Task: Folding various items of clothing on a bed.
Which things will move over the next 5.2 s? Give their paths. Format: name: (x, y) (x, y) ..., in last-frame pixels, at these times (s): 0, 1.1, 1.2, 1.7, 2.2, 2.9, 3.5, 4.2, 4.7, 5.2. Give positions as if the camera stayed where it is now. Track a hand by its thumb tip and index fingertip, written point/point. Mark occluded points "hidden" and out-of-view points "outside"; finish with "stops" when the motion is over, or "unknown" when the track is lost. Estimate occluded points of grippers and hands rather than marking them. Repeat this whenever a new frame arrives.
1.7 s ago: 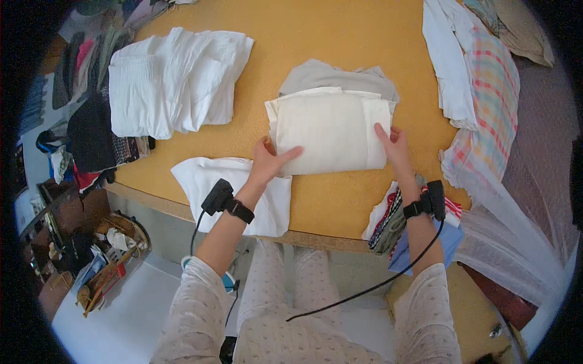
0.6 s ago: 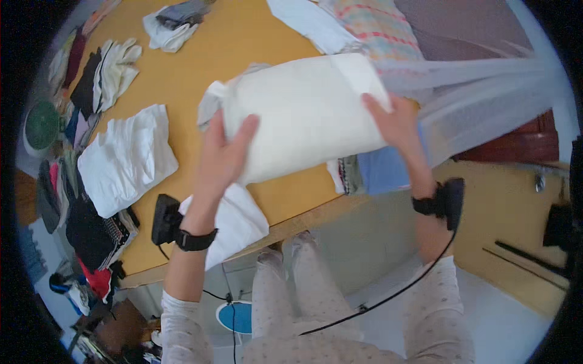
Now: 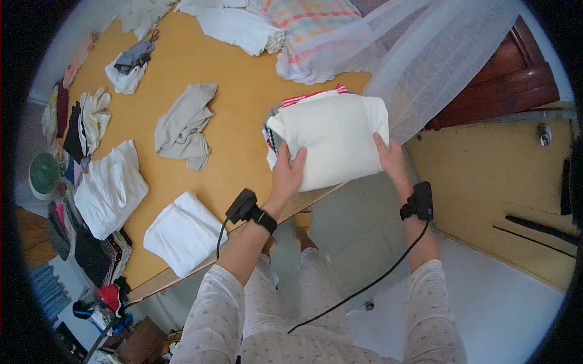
gray-beige shorts: (185, 126) (185, 126) (185, 126) (187, 128) (104, 91) hidden hidden hidden hidden (68, 50)
left hand: (304, 149)/(293, 139) (220, 226)/(207, 224) (205, 230)/(191, 231) (179, 246)/(169, 245) (117, 145)/(104, 132) unknown
right hand: (379, 134)/(380, 136) (267, 89)/(267, 66) (243, 95)/(239, 74) (215, 95)/(212, 90) (91, 54)/(93, 57) unknown

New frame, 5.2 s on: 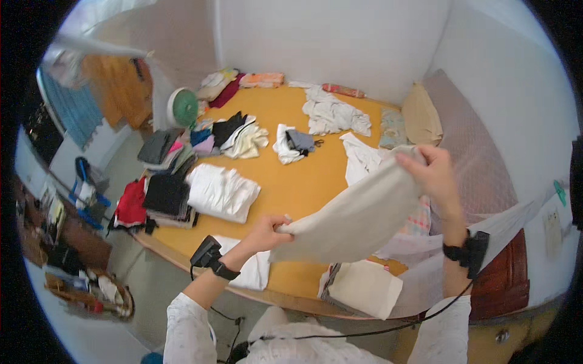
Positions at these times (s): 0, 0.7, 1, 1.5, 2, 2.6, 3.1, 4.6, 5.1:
gray-beige shorts: (360, 218) (314, 188) (292, 228) (295, 219) (294, 222) (294, 221) (290, 217) (296, 226) (295, 219)
left hand: (290, 240)/(292, 227) (281, 195)/(284, 189) (260, 245)/(265, 242) (267, 225)/(266, 224) (267, 236)/(264, 235) (272, 242)/(267, 240) (272, 240)/(268, 237) (281, 233)/(282, 241) (279, 219)/(279, 218)
right hand: (400, 157)/(406, 163) (331, 231)/(339, 225) (289, 268)/(295, 267) (308, 224)/(312, 217) (292, 216)/(291, 208) (284, 199)/(289, 197) (294, 193)/(295, 193) (317, 239)/(316, 243) (318, 226)/(321, 222)

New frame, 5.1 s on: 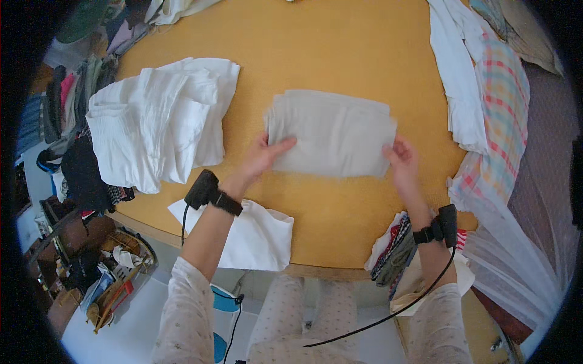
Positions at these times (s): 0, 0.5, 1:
gray-beige shorts: (330, 135) (322, 133) (298, 145)
left hand: (293, 141)/(291, 129) (272, 152)/(268, 146) (241, 192)/(229, 174)
right hand: (379, 150)/(382, 137) (368, 154)/(372, 149) (444, 139)/(451, 131)

